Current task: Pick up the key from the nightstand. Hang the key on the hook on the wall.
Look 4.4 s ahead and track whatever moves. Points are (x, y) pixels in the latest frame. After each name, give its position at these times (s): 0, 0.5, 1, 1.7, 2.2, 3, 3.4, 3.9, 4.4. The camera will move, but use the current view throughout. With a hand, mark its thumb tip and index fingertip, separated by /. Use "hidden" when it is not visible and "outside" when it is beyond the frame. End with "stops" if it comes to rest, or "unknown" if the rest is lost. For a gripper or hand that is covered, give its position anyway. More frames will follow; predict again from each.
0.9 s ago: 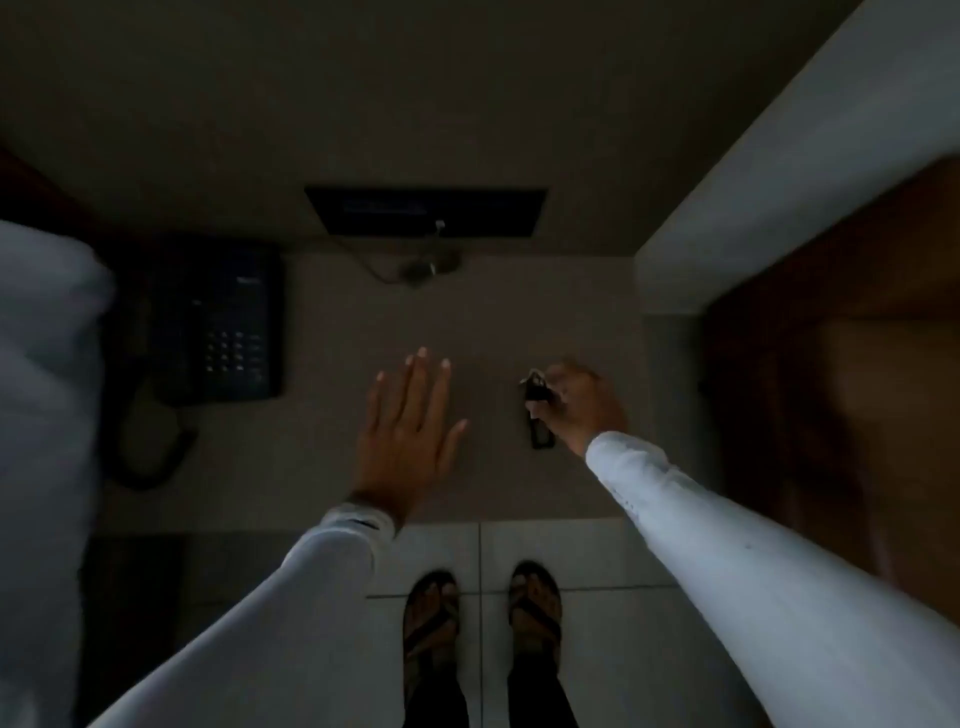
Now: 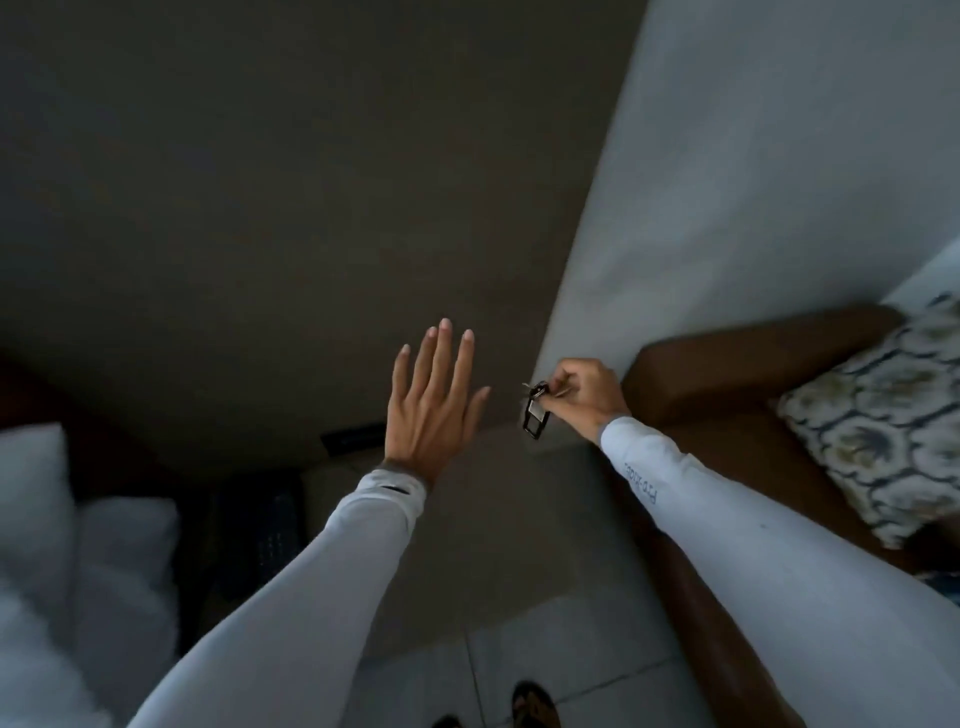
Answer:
key with black fob: (534, 408) outside hidden hidden hidden hidden hidden hidden hidden
left hand: (480, 379)/(459, 334) outside unknown
right hand: (542, 407)/(553, 400) outside unknown

